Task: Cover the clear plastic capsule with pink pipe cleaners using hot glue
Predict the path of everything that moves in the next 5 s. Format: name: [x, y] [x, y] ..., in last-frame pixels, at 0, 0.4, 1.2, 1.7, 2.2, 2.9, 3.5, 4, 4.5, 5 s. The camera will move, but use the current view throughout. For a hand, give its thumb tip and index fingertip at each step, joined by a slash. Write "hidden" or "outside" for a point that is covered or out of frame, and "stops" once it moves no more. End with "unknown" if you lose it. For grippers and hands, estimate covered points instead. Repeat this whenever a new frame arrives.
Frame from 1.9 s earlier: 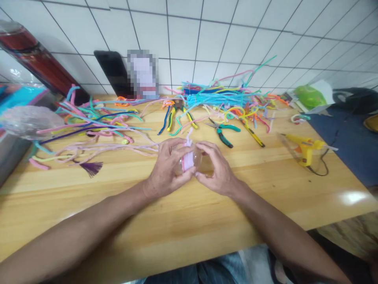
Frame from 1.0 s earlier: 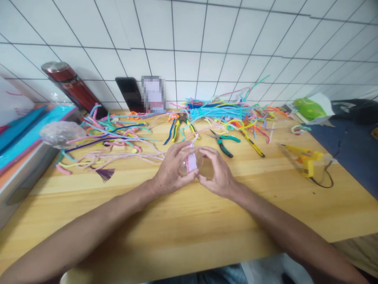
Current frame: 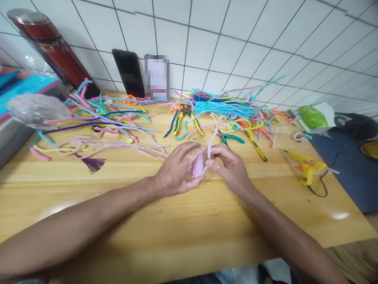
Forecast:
light pink pipe cleaner: [209, 148] [213, 147] [215, 146] [217, 151] [221, 156] [209, 147] [210, 145] [211, 150] stops
left hand: [202, 174]/[208, 150] [201, 174]/[207, 152] [202, 175]/[208, 153] [202, 175]/[208, 154] [202, 174]/[207, 154] [202, 176]/[207, 156] [202, 177]/[208, 155] [202, 179]/[210, 165] stops
right hand: [205, 160]/[205, 158] [197, 158]/[201, 158] [201, 157]/[204, 158] [203, 165]/[201, 161] [199, 165]/[202, 164] [203, 156]/[199, 161] [204, 150]/[202, 153] [206, 147]/[209, 151] [208, 143]/[216, 154] [215, 137]/[211, 141]

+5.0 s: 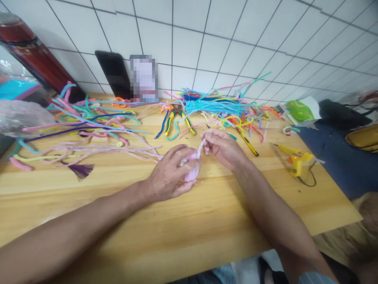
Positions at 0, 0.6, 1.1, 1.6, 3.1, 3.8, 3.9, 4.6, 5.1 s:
light pink pipe cleaner: [200, 148] [202, 148] [198, 145] [198, 145] [198, 148] [199, 148] [199, 148] [195, 143] [192, 143]
left hand: [194, 178]/[201, 163] [194, 177]/[201, 163] [194, 178]/[199, 164] [194, 178]/[199, 164] [193, 178]/[199, 164] [194, 177]/[200, 163] [194, 177]/[200, 163] [192, 174]/[197, 158] [191, 170]/[196, 152]
right hand: [203, 134]/[201, 139] [205, 136]/[209, 140] [194, 130]/[203, 138] [201, 126]/[200, 132] [184, 134]/[198, 144] [195, 132]/[200, 145] [194, 132]/[200, 145] [196, 141]/[199, 143] [193, 161]/[193, 148]

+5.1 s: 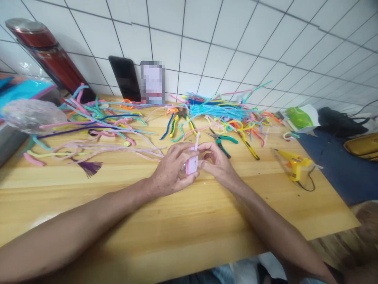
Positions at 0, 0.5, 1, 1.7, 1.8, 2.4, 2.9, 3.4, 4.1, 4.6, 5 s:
light pink pipe cleaner: [197, 145] [198, 147] [198, 149] [200, 149] [200, 148] [200, 149] [207, 148] [207, 148] [212, 156] [212, 154] [206, 151]
right hand: [197, 162]/[197, 150] [198, 163]/[198, 152] [195, 164]/[198, 152] [194, 162]/[197, 151] [194, 162]/[197, 151] [196, 159]/[198, 149] [197, 159]/[204, 163] [197, 158]/[203, 162] [196, 167]/[198, 167] [200, 159]/[204, 170] [197, 156]/[210, 165]

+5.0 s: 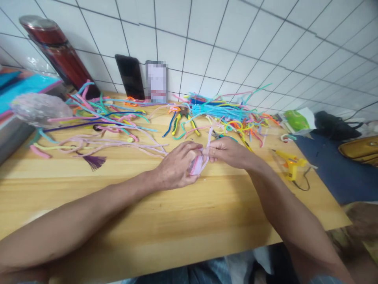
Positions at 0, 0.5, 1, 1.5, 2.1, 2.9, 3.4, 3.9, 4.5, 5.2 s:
light pink pipe cleaner: [208, 148] [205, 150] [204, 151] [207, 152] [211, 148] [201, 146] [201, 143] [206, 145] [209, 149] [207, 142]
right hand: [199, 152]/[212, 162] [198, 140]/[211, 150] [197, 138]/[211, 146] [200, 135]/[206, 144] [200, 156]/[210, 162] [193, 154]/[202, 158] [196, 147]/[207, 153] [198, 149]/[206, 156] [198, 156]/[211, 163] [201, 144]/[213, 154]

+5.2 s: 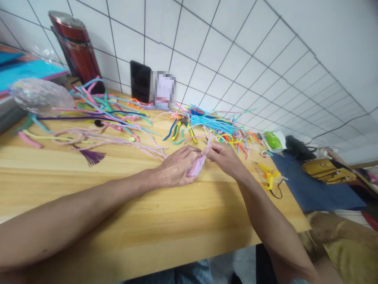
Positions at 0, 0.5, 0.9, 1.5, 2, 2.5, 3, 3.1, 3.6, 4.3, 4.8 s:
light pink pipe cleaner: [207, 149] [207, 152] [211, 155] [209, 156] [211, 158] [207, 154] [208, 154] [207, 154] [206, 153] stops
right hand: [203, 150]/[211, 160] [204, 143]/[207, 151] [200, 168]/[203, 164] [234, 157]/[235, 158] [204, 167]/[206, 169] [200, 164]/[204, 165] [200, 164]/[204, 164] [199, 164]/[203, 164] [198, 164]/[202, 163] stops

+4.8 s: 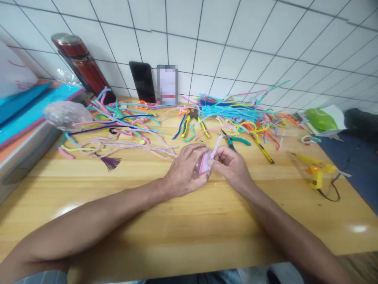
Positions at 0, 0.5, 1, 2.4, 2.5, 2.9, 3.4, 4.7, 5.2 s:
light pink pipe cleaner: [215, 150] [217, 151] [216, 153] [216, 152] [217, 151] [217, 150] [216, 150] [214, 155] [218, 158]
right hand: [206, 162]/[215, 161] [208, 161]/[213, 162] [209, 161]/[213, 163] [207, 161]/[214, 161] [206, 160]/[214, 160] [206, 157]/[215, 158] [207, 155]/[214, 156] [256, 148]/[256, 153] unknown

